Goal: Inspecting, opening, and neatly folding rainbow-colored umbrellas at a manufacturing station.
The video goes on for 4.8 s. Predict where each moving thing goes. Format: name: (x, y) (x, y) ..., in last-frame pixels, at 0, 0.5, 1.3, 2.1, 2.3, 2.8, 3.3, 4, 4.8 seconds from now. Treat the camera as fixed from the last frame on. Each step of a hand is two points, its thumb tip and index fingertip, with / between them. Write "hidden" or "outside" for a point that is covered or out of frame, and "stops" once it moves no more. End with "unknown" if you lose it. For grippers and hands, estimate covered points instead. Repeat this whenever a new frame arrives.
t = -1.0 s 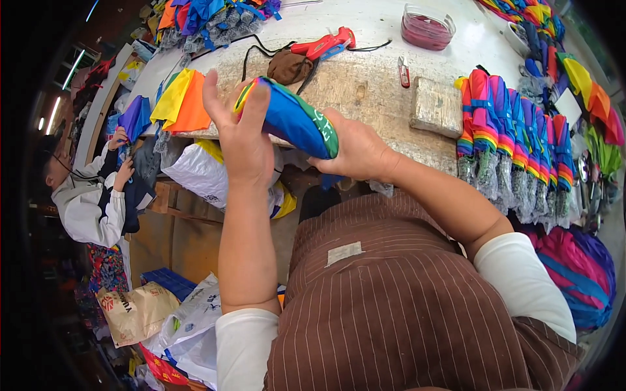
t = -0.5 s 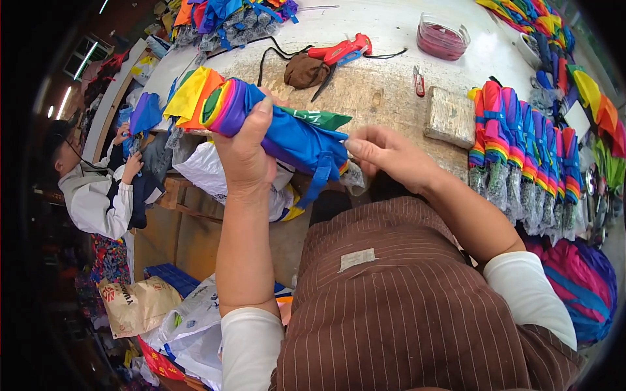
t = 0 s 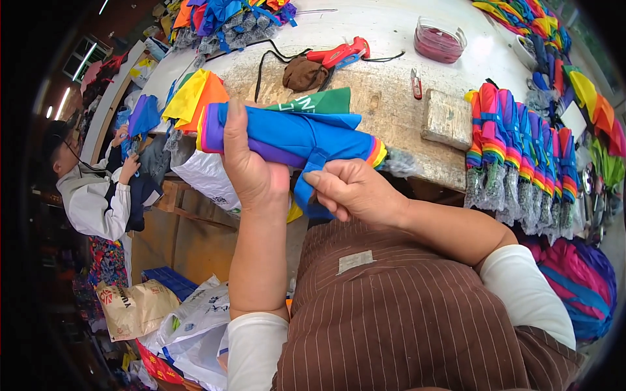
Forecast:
rolled rainbow umbrella with blue strap: (295, 136) (331, 160) (326, 180) (327, 178) (313, 182) (353, 168) (565, 150) (563, 166) (563, 166)
left hand: (240, 109)/(243, 106) (222, 129)/(249, 121) (277, 136)/(283, 131) (305, 141)/(298, 138) (289, 148)/(284, 145) (290, 93)/(304, 83) (304, 107)/(315, 107) (249, 127)/(239, 126) (195, 147)/(189, 147)
right hand: (307, 177)/(319, 200) (321, 175)/(317, 173) (342, 169)/(338, 163) (354, 179)/(350, 173) (348, 204)/(349, 198) (364, 205)/(346, 171) (555, 155)/(570, 154) (339, 135)/(336, 112) (335, 131)/(333, 111)

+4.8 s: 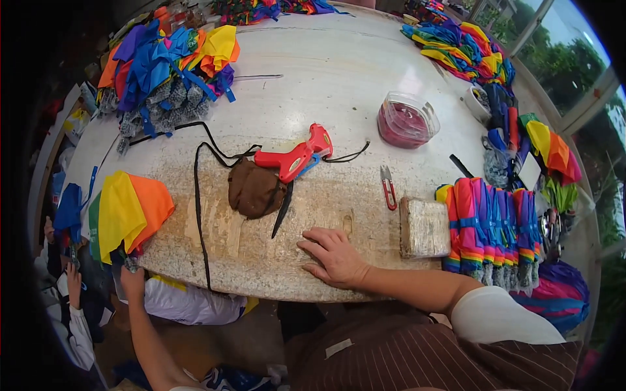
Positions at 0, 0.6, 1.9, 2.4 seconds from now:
rainbow umbrella with black shaft: (127, 217) (325, 223) hidden hidden
left hand: (139, 263)/(132, 260) (317, 320)/(292, 299) outside outside
right hand: (311, 264)/(305, 240) (384, 209)/(341, 199) (517, 17)/(431, 20) unknown

